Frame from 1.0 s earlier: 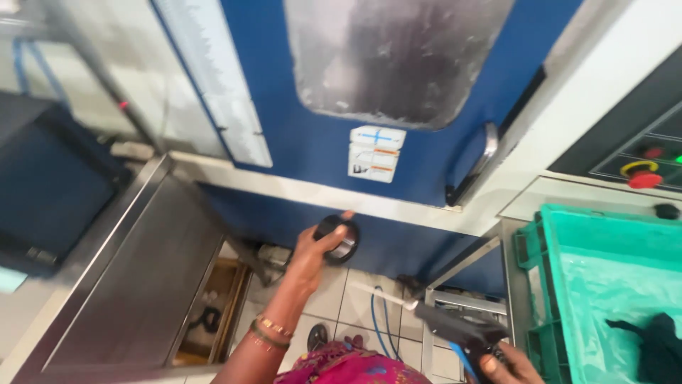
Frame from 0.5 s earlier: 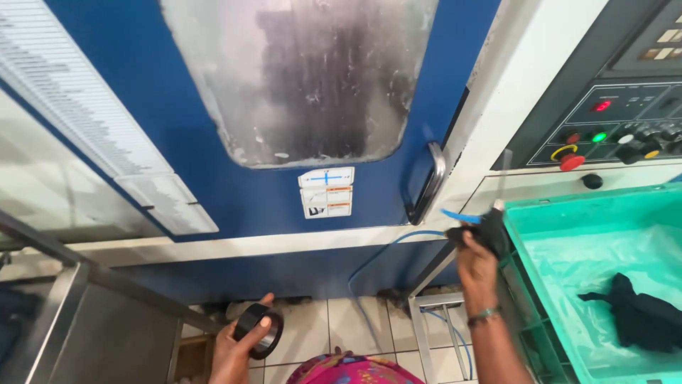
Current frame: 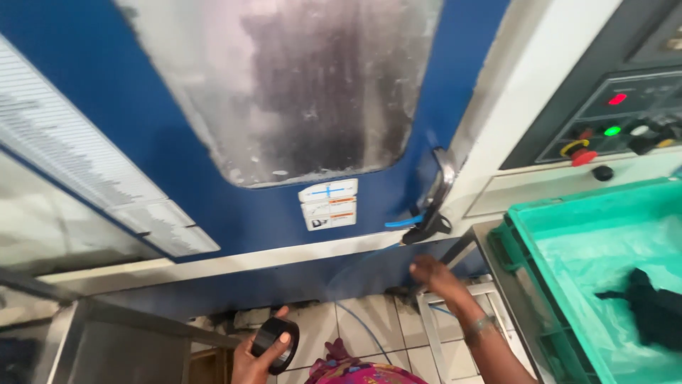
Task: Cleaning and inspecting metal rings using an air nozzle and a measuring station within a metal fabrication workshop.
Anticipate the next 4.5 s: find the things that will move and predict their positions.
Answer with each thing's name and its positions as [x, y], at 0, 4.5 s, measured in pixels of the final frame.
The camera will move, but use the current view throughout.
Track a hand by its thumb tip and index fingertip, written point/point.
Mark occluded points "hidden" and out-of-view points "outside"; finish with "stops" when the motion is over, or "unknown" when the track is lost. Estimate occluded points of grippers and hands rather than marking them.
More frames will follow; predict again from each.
green crate with plastic liner: [602, 283] outside
right hand: [411, 267]/[414, 259] outside

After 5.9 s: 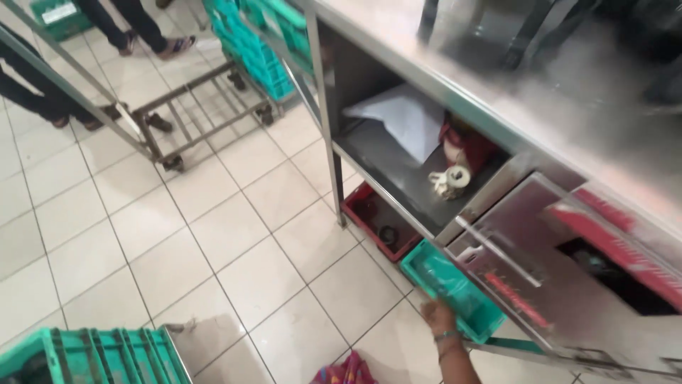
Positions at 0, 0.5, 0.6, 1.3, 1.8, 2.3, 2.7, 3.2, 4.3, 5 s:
black metal ring: hidden [294, 315] [315, 283] [453, 61] outside outside outside outside outside outside
green crate with plastic liner: [453, 290] [480, 270] [480, 270] hidden hidden hidden hidden hidden hidden hidden
right hand: [431, 299]/[430, 302] [323, 314]/[324, 293] [323, 296]/[330, 248] [423, 73]/[471, 29] outside outside outside outside outside outside

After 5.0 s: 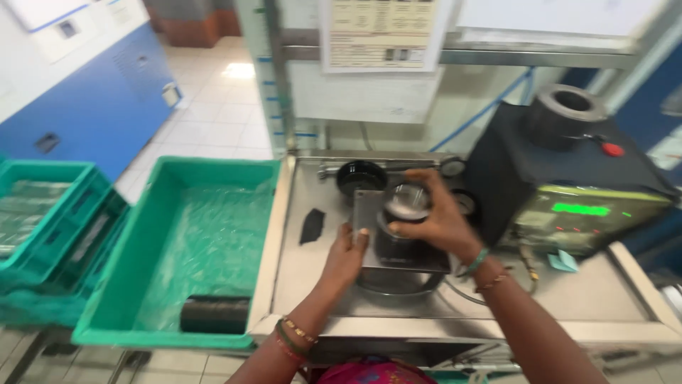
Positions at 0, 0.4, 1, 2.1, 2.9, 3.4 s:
black metal ring: [407, 206] [328, 231] [215, 256] [295, 232] [167, 310] [166, 321]
small black abrasive scrap: [312, 226] [313, 228] [313, 232] hidden [298, 217] [295, 213]
left hand: [365, 229]/[354, 220] [345, 261]/[336, 199] [190, 248]/[207, 240] [306, 249]/[287, 209] [170, 319]/[173, 290] [176, 297]/[169, 290]
right hand: [393, 229]/[408, 174] [335, 233]/[320, 200] [308, 214]/[310, 206] [315, 196]/[303, 205] [279, 219]/[279, 200] [360, 290]/[361, 281]

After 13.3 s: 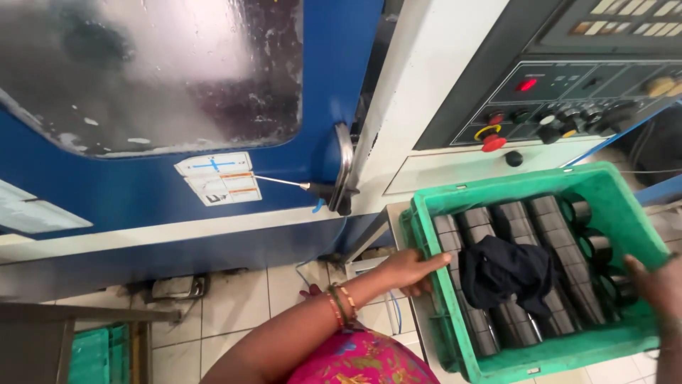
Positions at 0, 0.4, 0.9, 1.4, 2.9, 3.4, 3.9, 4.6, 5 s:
black air nozzle gun: [330, 195] [330, 195] [350, 183] [421, 208] [299, 178] [27, 183] outside outside outside
dark wiping cloth: [506, 273] [507, 259] [521, 282] [531, 258] [531, 258] hidden hidden hidden hidden
green crate full of rings: [538, 272] [567, 237] [567, 237] [567, 237] [567, 237] [567, 237] hidden hidden hidden
blue sliding machine door: [192, 112] [192, 112] [192, 112] [192, 112] [99, 113] outside outside outside outside
black metal ring: [597, 247] [597, 247] [597, 247] [623, 224] hidden hidden hidden outside outside
left hand: [446, 258]/[425, 277] [370, 248]/[361, 253] [374, 198]/[366, 198] [380, 252]/[376, 231] [322, 194]/[312, 185] [94, 180]/[72, 166] outside outside outside
right hand: [622, 256]/[666, 255] [510, 268]/[501, 243] [537, 254]/[542, 246] [603, 226]/[610, 228] [565, 238]/[541, 223] unknown

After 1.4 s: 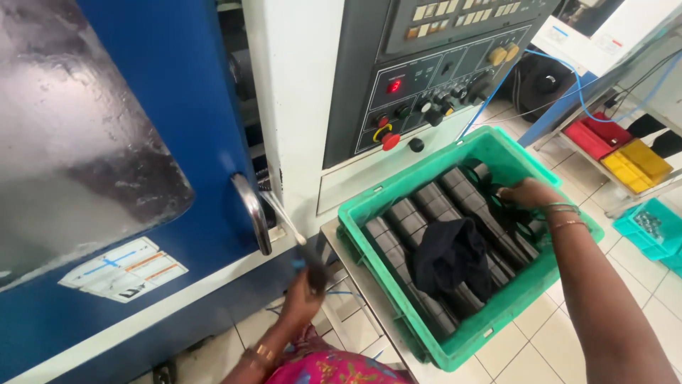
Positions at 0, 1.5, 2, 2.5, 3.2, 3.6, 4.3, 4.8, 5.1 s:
black air nozzle gun: [310, 267] [79, 362] outside outside outside outside outside outside outside
blue sliding machine door: [96, 192] outside outside outside hidden hidden hidden hidden hidden
black metal ring: [503, 199] hidden hidden hidden outside outside outside outside outside
left hand: [323, 285]/[313, 265] [222, 270]/[210, 262] outside outside outside outside outside unknown
right hand: [502, 190]/[508, 189] [472, 217]/[451, 208] unknown

